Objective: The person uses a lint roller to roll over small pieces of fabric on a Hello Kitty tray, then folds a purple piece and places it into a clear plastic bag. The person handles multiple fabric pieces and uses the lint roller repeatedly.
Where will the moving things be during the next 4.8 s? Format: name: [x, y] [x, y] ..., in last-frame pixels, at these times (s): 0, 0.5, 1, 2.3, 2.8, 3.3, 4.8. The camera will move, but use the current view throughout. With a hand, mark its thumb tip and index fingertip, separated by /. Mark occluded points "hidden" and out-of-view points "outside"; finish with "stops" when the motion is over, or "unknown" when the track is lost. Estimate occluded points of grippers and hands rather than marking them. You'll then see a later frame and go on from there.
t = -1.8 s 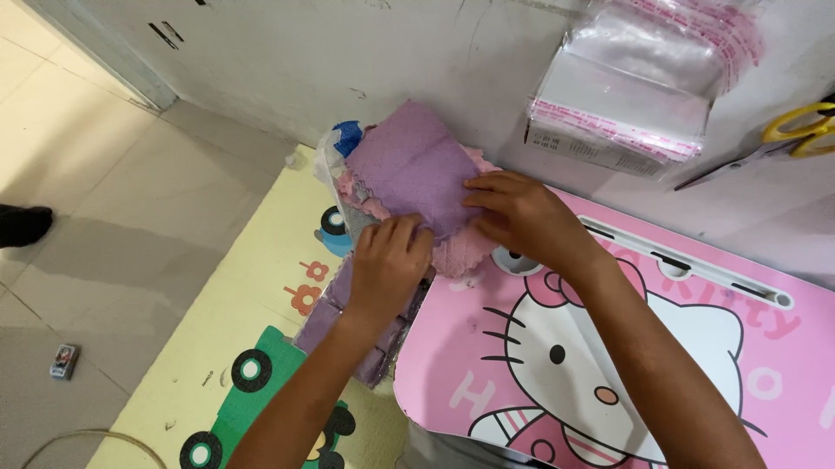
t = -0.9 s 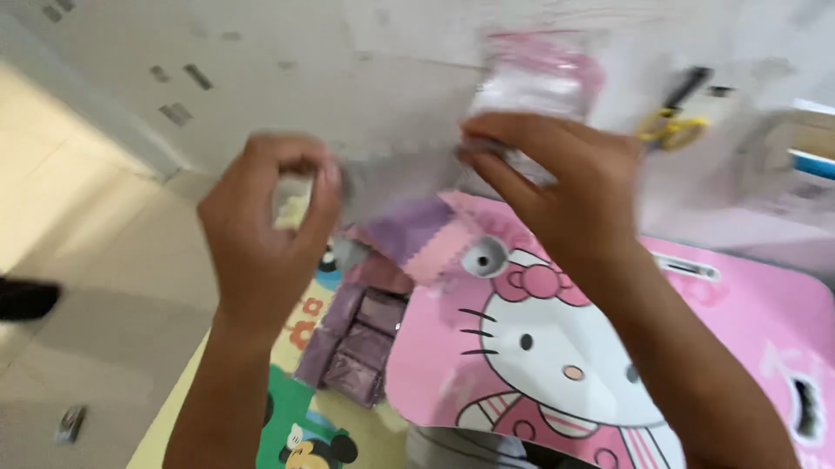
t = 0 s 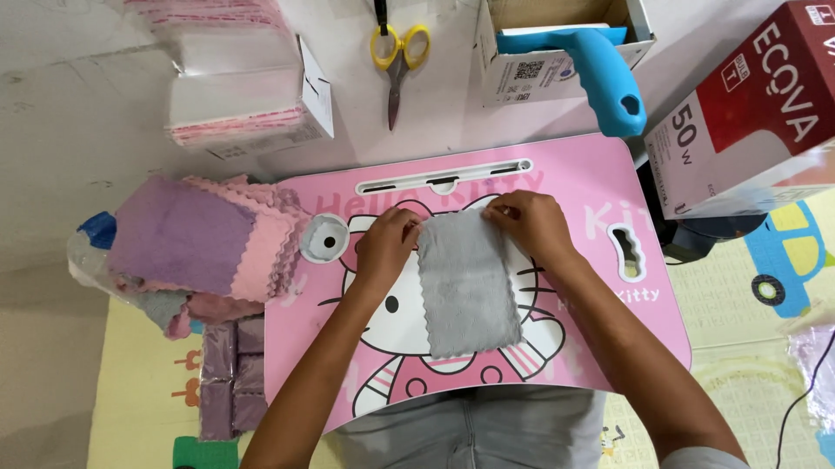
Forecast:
blue lint roller: [587, 55] [587, 55] [590, 50] [524, 372] [489, 241] [525, 345] [525, 346]
right hand: [490, 213]/[490, 208] [515, 182]/[514, 179] [654, 11]/outside [540, 424]/[527, 400] [502, 272]/[489, 250] [545, 390]/[531, 367] [568, 378]/[541, 366]

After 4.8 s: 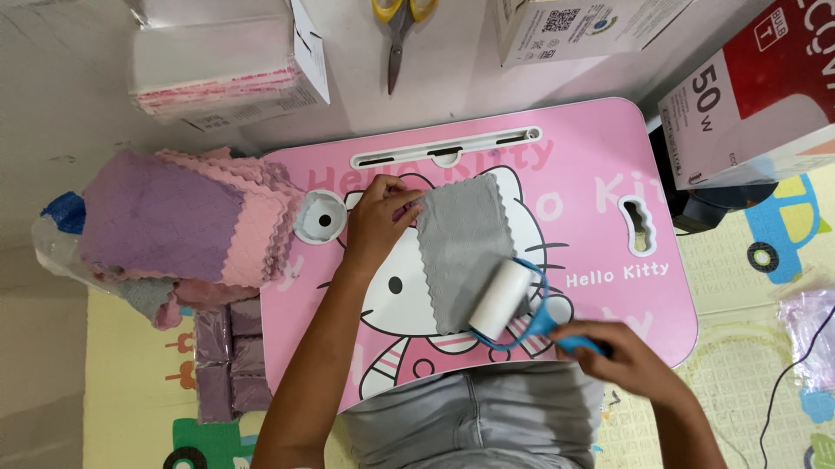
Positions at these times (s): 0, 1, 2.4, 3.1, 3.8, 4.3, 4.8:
blue lint roller: [532, 318] [506, 321] [491, 210] [524, 323] outside outside [671, 28]
right hand: [576, 349]/[549, 338] [533, 362]/[516, 345] [492, 246]/[487, 221] [540, 369]/[525, 350] [696, 72]/outside outside [618, 118]/[609, 117]

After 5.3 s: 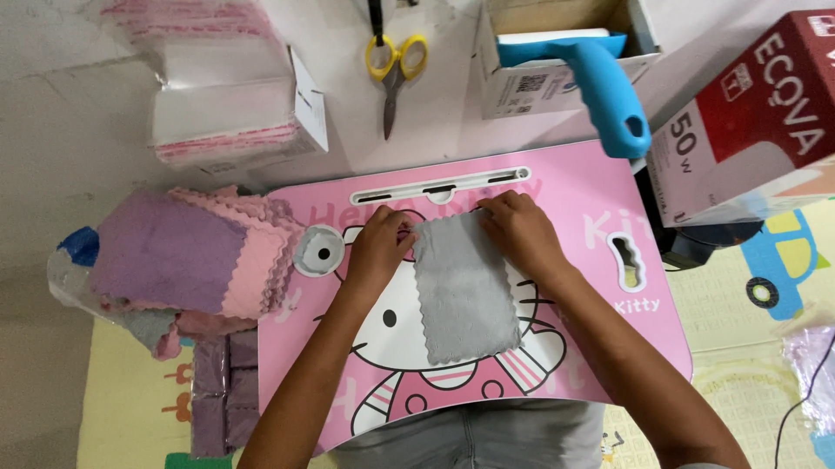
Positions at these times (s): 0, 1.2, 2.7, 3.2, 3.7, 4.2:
purple and gray scalloped cloth: [465, 287] [458, 291] [460, 294] [459, 273] [452, 267] [452, 269]
left hand: [413, 238]/[409, 227] [413, 309]/[417, 307] [416, 329]/[423, 328] [399, 264]/[411, 258] [393, 255]/[417, 234] [395, 255]/[416, 232]
right hand: [487, 221]/[482, 206] [509, 317]/[503, 315] [513, 328]/[505, 324] [454, 346]/[447, 330] [424, 341]/[423, 318] [654, 101]/[639, 49]

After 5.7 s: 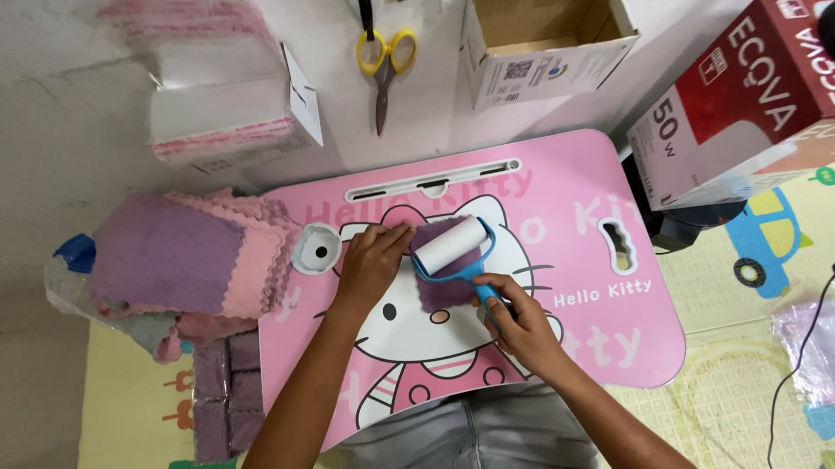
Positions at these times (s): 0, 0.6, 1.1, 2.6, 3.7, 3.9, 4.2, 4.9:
purple and gray scalloped cloth: [447, 267] [449, 264] [443, 272] [452, 266] [455, 261] [456, 250] [444, 267] [450, 267]
blue lint roller: [467, 268] [496, 335] [462, 243] [510, 329] [467, 330] [464, 300] [471, 243] [512, 330]
right hand: [493, 300]/[474, 280] [516, 375]/[501, 358] [479, 272]/[464, 252] [539, 368]/[526, 349] [468, 376]/[466, 350] [459, 337]/[459, 319] [467, 277]/[464, 257] [538, 368]/[527, 353]

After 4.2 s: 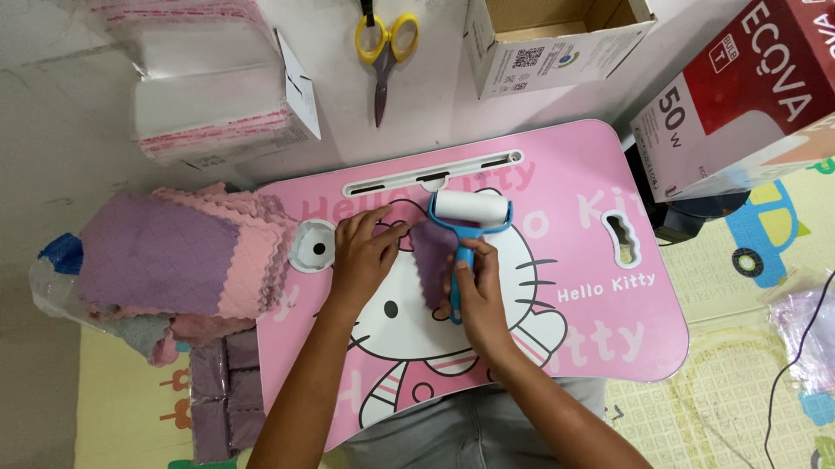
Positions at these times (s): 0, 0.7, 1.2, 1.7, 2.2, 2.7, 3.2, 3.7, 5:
purple and gray scalloped cloth: [440, 257] [446, 257] [452, 273] [454, 274] [472, 258] [440, 273] [437, 266] [438, 278] [437, 271]
blue lint roller: [467, 232] [509, 319] [569, 273] [571, 272] [575, 272] [539, 292] [465, 294] [452, 274] [497, 327]
left hand: [393, 240]/[410, 227] [391, 242]/[401, 224] [443, 263]/[477, 250] [449, 255]/[468, 249] [443, 249]/[442, 248] [377, 282]/[400, 267] [388, 279]/[389, 256] [372, 274]/[385, 251] [367, 279]/[395, 257]
right hand: [464, 267]/[461, 246] [535, 356]/[524, 342] [580, 315]/[577, 299] [581, 312]/[576, 297] [584, 312]/[583, 296] [560, 331]/[549, 319] [494, 324]/[478, 317] [480, 296]/[461, 292] [523, 359]/[506, 352]

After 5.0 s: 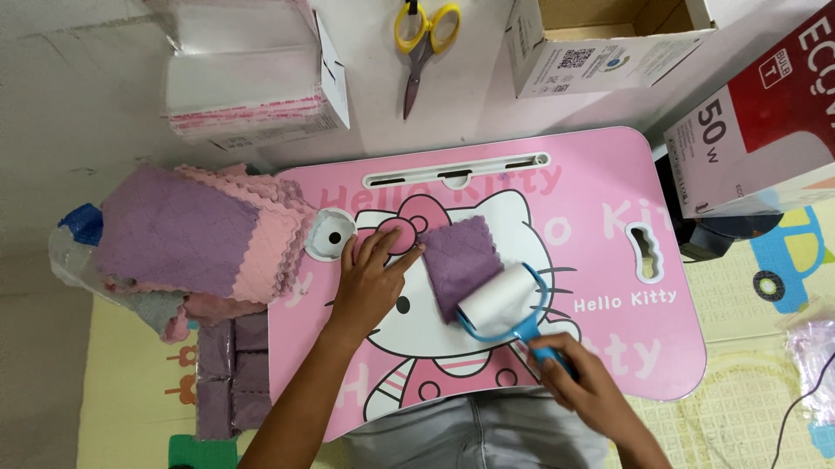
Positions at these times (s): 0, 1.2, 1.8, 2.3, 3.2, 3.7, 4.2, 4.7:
purple and gray scalloped cloth: [462, 264] [462, 271] [464, 263] [470, 259] [471, 262] [464, 279] [457, 288] [460, 293]
blue lint roller: [519, 326] [488, 261] [515, 325] [665, 141] [633, 28] [626, 61] stops
left hand: [390, 267]/[420, 247] [400, 266]/[422, 249] [393, 266]/[423, 244] [399, 260]/[428, 233] [400, 260]/[426, 237] [425, 259]/[416, 242] [417, 268]/[409, 251] [422, 265]/[424, 252]
right hand: [545, 359]/[528, 350] [497, 292]/[486, 278] [534, 366]/[520, 355] [675, 227]/[678, 180] [691, 10]/outside [574, 202]/[574, 169] [477, 260]/[473, 235] [480, 257]/[476, 241]

